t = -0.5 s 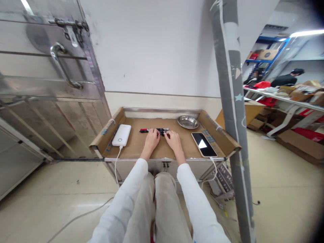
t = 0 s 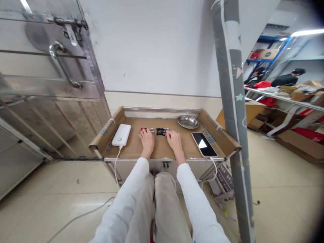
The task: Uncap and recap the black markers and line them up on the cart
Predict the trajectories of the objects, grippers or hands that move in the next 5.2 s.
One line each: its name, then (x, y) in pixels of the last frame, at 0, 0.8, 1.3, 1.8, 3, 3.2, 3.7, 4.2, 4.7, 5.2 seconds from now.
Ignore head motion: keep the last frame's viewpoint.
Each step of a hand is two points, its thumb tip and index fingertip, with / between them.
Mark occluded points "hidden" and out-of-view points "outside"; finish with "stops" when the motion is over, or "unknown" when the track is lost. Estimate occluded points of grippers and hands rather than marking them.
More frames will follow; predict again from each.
red marker: (146, 129) (146, 129) (146, 129) (146, 129) (146, 129) (146, 129) (147, 130) (161, 132) stops
black marker: (147, 132) (160, 130) (159, 130) (164, 136) (163, 134) stops
left hand: (150, 134)/(149, 132) (160, 130)/(157, 126) (155, 128)/(153, 125) (161, 136)/(161, 135) (159, 135)/(161, 135) (156, 132)/(156, 132) (148, 133)/(150, 132) (164, 133)/(164, 130) (158, 129)/(158, 126) (155, 128)/(154, 127)
right hand: (167, 132)/(167, 136) (163, 135)/(161, 133) (164, 134)/(162, 132) (170, 131)/(168, 130) (167, 134)/(167, 135) (167, 134)/(167, 136) (168, 134)/(167, 136) (166, 135)/(162, 131) (166, 134)/(163, 130) (169, 133)/(167, 132)

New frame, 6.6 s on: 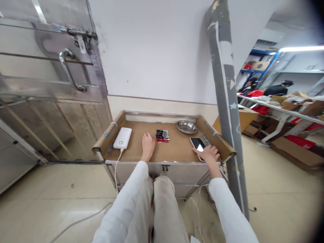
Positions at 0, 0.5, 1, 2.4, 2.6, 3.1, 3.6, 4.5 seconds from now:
red marker: (163, 140) (164, 140) (165, 140) (164, 138) (163, 138) (165, 140) (164, 135) (147, 135)
left hand: (151, 138)/(153, 138) (157, 141)/(160, 141) (162, 140)/(162, 140) (162, 135)/(163, 135) (162, 135)/(163, 135) (166, 143)/(165, 141) (162, 136)/(163, 135) (160, 139)/(162, 138)
right hand: (197, 148)/(210, 146) (195, 147)/(209, 146) (168, 142)/(165, 140) (168, 135)/(165, 135) (166, 137)/(163, 135) (172, 134)/(171, 134) (169, 136)/(167, 133) (169, 139)/(167, 138)

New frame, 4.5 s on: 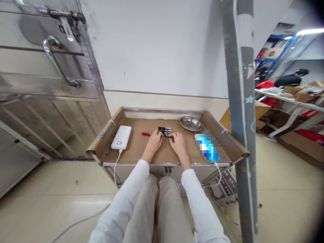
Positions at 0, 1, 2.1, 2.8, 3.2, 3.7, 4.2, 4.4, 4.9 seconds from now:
black marker: (166, 133) (166, 133) (166, 133) (165, 133) (166, 134) (166, 138) (152, 135) (150, 137) (147, 136)
black marker: (166, 136) (167, 135) (150, 135) stops
left hand: (162, 138)/(163, 137) (164, 138)/(168, 134) (150, 136)/(151, 135) (161, 135)/(162, 136) (162, 136)/(165, 136) (165, 139)/(164, 139) (153, 137)/(152, 136) (148, 139)/(150, 138) (160, 135)/(161, 134)
right hand: (171, 138)/(169, 137) (171, 136)/(168, 136) (172, 137)/(167, 132) (169, 136)/(168, 136) (168, 136)/(165, 136) (174, 136)/(171, 136) (165, 140)/(163, 129) (165, 137)/(162, 131) (171, 135)/(169, 131)

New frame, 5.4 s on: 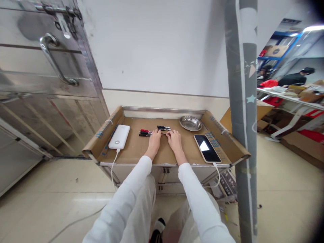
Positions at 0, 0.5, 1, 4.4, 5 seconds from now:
black marker: (164, 132) (164, 133) (166, 134) (145, 137) (145, 137)
left hand: (161, 134)/(162, 135) (162, 134)/(165, 134) (166, 137)/(168, 134) (164, 154)/(171, 155) (163, 136)/(161, 136)
right hand: (168, 134)/(167, 135) (168, 135)/(166, 135) (174, 133)/(172, 133) (169, 134)/(168, 133) (169, 136)/(168, 135)

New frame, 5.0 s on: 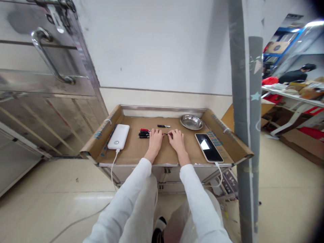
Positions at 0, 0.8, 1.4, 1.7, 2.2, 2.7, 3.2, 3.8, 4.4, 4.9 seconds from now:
black marker: (164, 126) (164, 126) (165, 128) (160, 134) (158, 134) (148, 138) (147, 141) (147, 143) (152, 146) (163, 130)
left hand: (163, 135)/(162, 135) (164, 134)/(164, 135) (167, 131)/(168, 128) (162, 136)/(162, 135) (158, 135)/(158, 134) (150, 140)/(150, 137) (161, 142)/(164, 142) (161, 143)/(165, 144) (149, 145)/(147, 145) (164, 129)/(163, 129)
right hand: (170, 135)/(169, 134) (171, 134)/(168, 134) (175, 132)/(173, 131) (173, 134)/(171, 133) (167, 139)/(166, 127) (172, 139)/(170, 131) (173, 138)/(168, 135) (172, 138)/(167, 136) (170, 137)/(166, 136) (166, 126)/(163, 128)

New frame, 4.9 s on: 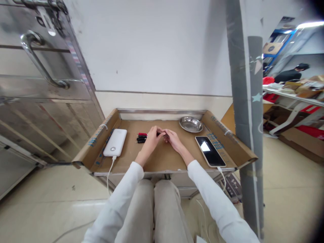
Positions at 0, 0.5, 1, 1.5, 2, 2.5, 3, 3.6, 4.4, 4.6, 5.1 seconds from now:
black marker: (162, 134) (157, 122) (168, 134) (167, 136) (166, 134) stops
black marker: (143, 142) (143, 142) (143, 142) (143, 142) (143, 142) (143, 142) (147, 140) (156, 145) (157, 133) (158, 134) (162, 136)
left hand: (163, 133)/(162, 133) (156, 121)/(155, 120) (166, 135)/(169, 133) (168, 139)/(170, 137) (163, 137)/(164, 136) (160, 136)/(159, 133) (147, 137)/(145, 136) (153, 145)/(154, 144) (150, 129)/(149, 126) (153, 133)/(151, 131) (153, 138)/(154, 138)
right hand: (165, 130)/(162, 132) (168, 131)/(167, 128) (171, 130)/(167, 128) (169, 133)/(165, 129) (167, 134)/(164, 127) (167, 138)/(168, 138) (170, 136)/(169, 137) (165, 136)/(161, 135) (165, 135)/(163, 133) (167, 135)/(166, 133) (165, 139)/(163, 138)

